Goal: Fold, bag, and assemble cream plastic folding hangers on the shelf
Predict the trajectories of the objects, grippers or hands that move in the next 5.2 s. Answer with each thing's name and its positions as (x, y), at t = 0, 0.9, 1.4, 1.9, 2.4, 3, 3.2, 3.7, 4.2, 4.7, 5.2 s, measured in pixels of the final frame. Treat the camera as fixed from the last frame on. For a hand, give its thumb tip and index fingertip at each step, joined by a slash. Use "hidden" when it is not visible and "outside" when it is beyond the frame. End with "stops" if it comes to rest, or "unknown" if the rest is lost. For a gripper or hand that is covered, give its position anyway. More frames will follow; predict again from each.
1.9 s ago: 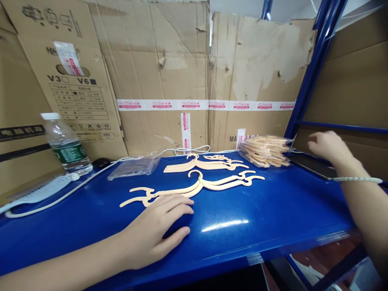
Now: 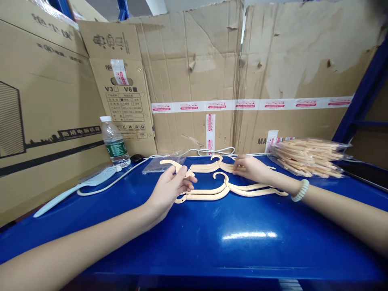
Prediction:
cream folding hanger: (220, 167) (235, 159) (240, 158) (234, 163) (232, 148) (227, 183) (230, 192) (230, 190) stops
cream hanger end piece: (178, 168) (172, 169) (177, 169) (171, 168) (167, 167) (170, 198) (165, 204) (170, 195) (172, 191) stops
left hand: (190, 165)/(188, 175) (193, 169)/(187, 175) (194, 172)/(187, 177) (191, 175)/(181, 175) (189, 168)/(184, 169) (225, 271)/(239, 259) (222, 253)/(230, 236) (219, 235)/(223, 222) (215, 228)/(224, 218) stops
right hand: (234, 172)/(236, 173) (246, 162)/(246, 162) (249, 160)/(246, 159) (249, 165)/(247, 165) (247, 163)/(246, 163) (247, 194)/(248, 194) (254, 202)/(254, 202) (253, 198)/(253, 197) (257, 160)/(260, 162) (258, 166)/(250, 167) unknown

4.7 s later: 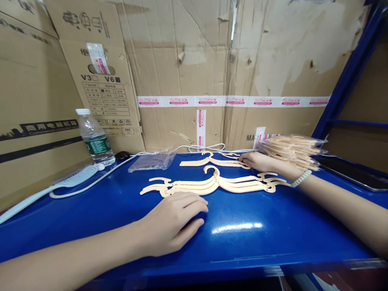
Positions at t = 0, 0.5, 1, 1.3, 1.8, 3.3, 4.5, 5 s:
cream folding hanger: (210, 160) (210, 160) (210, 160) (210, 160) (210, 161) (225, 151) (230, 163) (221, 158)
cream hanger end piece: (235, 156) (235, 154) (236, 151) (204, 155) (183, 175) (155, 165) (163, 169) (156, 169)
left hand: (201, 223)/(211, 216) (201, 223)/(212, 214) (201, 220)/(210, 211) (201, 195)/(202, 190) (194, 181)/(189, 189) (181, 166)/(175, 168) (180, 180)/(175, 179) (176, 180)/(165, 176)

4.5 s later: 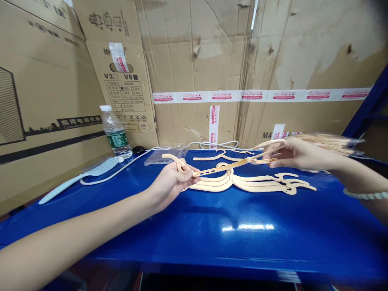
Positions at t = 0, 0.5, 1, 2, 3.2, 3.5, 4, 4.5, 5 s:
cream folding hanger: (249, 160) (239, 154) (238, 146) (235, 184) (238, 180) stops
cream hanger end piece: (178, 162) (172, 163) (171, 161) (167, 192) (175, 181) stops
left hand: (195, 174)/(190, 173) (191, 175)/(180, 169) (190, 165)/(189, 163) (221, 227)/(231, 214) (219, 220)/(228, 206) (219, 219)/(226, 204) (219, 219)/(225, 204) (218, 222)/(225, 206) (219, 224)/(225, 210)
right hand: (269, 167)/(266, 163) (266, 173)/(266, 170) (261, 171)/(261, 169) (275, 199)/(272, 197) (278, 179)/(273, 180) (274, 175)/(271, 176) (267, 163)/(265, 164) (265, 153)/(259, 154) (249, 148)/(248, 149)

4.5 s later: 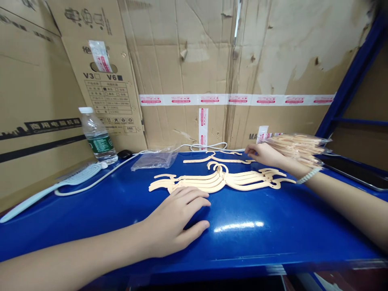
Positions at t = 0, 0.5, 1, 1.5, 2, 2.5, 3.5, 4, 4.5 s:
cream folding hanger: (213, 157) (213, 157) (213, 157) (213, 157) (213, 157) (212, 157) (232, 148) (240, 160) (240, 164)
cream hanger end piece: (232, 153) (232, 153) (231, 150) (229, 153) (203, 155) (176, 171) (160, 163) (172, 164) (173, 164)
right hand: (251, 154)/(245, 154) (236, 149)/(235, 150) (234, 154)/(234, 150) (240, 157)/(238, 158) (221, 154)/(223, 154) (214, 163)/(213, 163) (244, 159)/(243, 157) (250, 165)/(247, 163) (251, 167)/(247, 165)

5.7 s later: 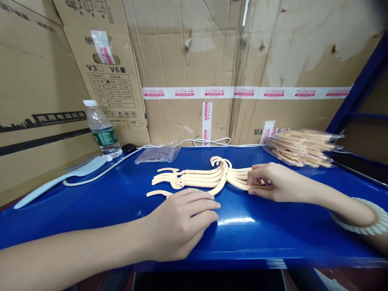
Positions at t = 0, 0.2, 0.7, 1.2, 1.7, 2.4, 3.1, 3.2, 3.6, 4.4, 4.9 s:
cream folding hanger: (221, 168) (221, 168) (222, 166) (215, 152) stops
cream folding hanger: (223, 171) (223, 171) (225, 169) (217, 154) stops
cream folding hanger: (224, 175) (224, 175) (227, 173) (219, 157) stops
cream folding hanger: (226, 178) (226, 178) (229, 177) (220, 159) stops
cream folding hanger: (226, 178) (228, 179) (231, 181) (221, 162) (221, 161) (221, 161) (221, 161) (221, 161) (221, 161) (221, 163) (225, 153)
cream hanger end piece: (161, 193) (155, 195) (154, 192) (163, 164) (168, 167) (168, 167) (168, 167) (168, 167) (168, 167) (169, 168) (165, 174)
left hand: (206, 224)/(228, 223) (204, 216)/(217, 215) (203, 195)/(210, 179) (199, 170)/(203, 160) (191, 174)/(201, 171) (193, 235)/(218, 232) (217, 238)/(216, 217) (219, 246)/(217, 221) (211, 222)/(222, 209) (205, 194)/(209, 196) (200, 187)/(203, 182)
right hand: (249, 191)/(255, 192) (251, 191)/(258, 192) (237, 188)/(232, 168) (224, 166)/(223, 155) (227, 173)/(225, 156) (226, 190)/(218, 194) (223, 194)/(217, 195) (220, 195)/(219, 199) (237, 182)/(229, 183) (249, 170)/(251, 172) (251, 170)/(258, 166)

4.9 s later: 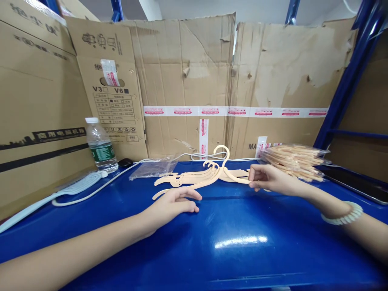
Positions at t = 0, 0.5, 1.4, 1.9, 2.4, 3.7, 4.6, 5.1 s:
cream folding hanger: (222, 170) (225, 163) (216, 174) (218, 181) (211, 171) (216, 217) (220, 210) (220, 215)
cream hanger end piece: (164, 192) (164, 180) hidden hidden hidden hidden hidden hidden
left hand: (198, 205)/(201, 200) (183, 182)/(180, 180) (193, 187)/(196, 185) (192, 188)/(194, 187) (188, 182)/(185, 175) (203, 201)/(199, 199) (208, 224)/(220, 201) (209, 213)/(215, 203)
right hand: (248, 187)/(254, 182) (249, 184)/(250, 179) (257, 177)/(248, 178) (262, 177)/(246, 173) (242, 183)/(241, 171) (233, 215)/(216, 192) (234, 219)/(215, 200) (232, 228)/(219, 208)

